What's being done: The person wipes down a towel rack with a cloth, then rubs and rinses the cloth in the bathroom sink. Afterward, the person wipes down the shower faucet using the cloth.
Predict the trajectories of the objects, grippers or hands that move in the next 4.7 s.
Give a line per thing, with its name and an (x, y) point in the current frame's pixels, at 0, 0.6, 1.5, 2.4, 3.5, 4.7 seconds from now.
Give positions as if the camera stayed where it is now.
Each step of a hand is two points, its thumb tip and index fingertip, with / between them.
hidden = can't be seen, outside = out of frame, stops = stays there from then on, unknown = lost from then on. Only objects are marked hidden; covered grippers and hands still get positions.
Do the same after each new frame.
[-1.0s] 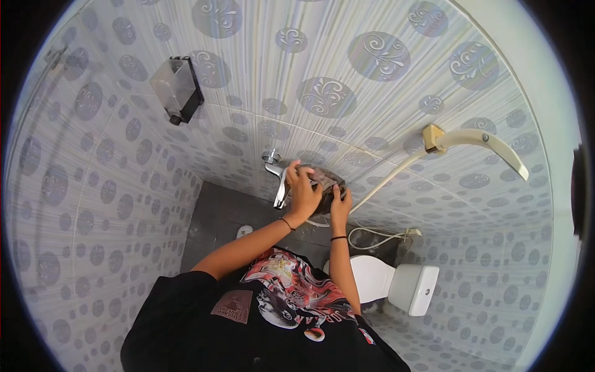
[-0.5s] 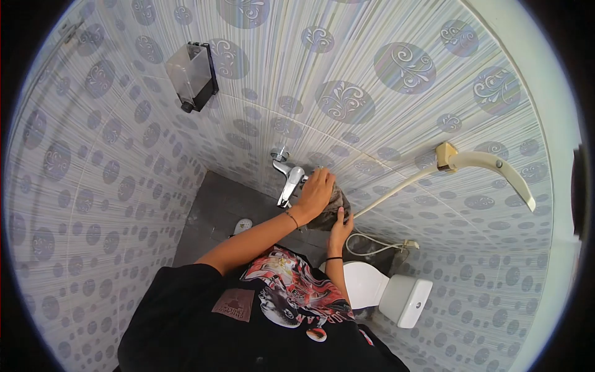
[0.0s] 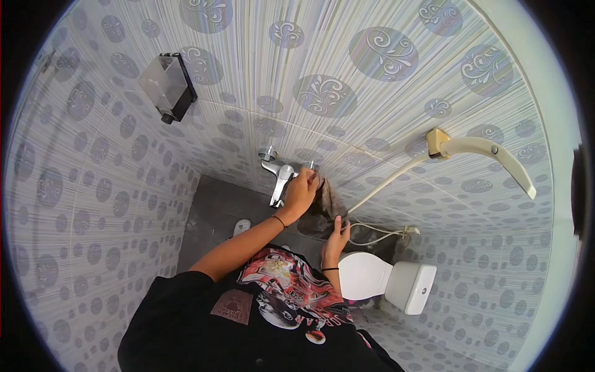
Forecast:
dark gray-brown cloth: (323, 209) (315, 212) (308, 215) (309, 219) (303, 171) (313, 182)
left hand: (314, 181)/(313, 175) (314, 188)/(311, 177) (317, 183)/(306, 165) (307, 183)/(310, 172) (282, 194)/(284, 191) (206, 166)/(207, 162)
right hand: (340, 217)/(339, 215) (322, 212)/(321, 211) (321, 215)/(321, 211) (321, 218)/(320, 217) (303, 179)/(302, 167) (314, 184)/(317, 179)

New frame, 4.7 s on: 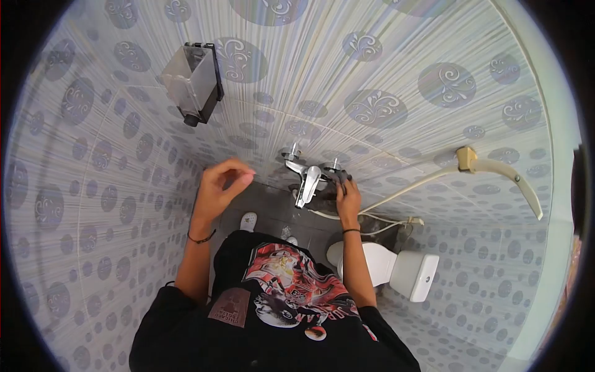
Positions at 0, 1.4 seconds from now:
dark gray-brown cloth: (338, 182) (324, 189)
left hand: (250, 177)/(250, 173) (84, 311)/(80, 304)

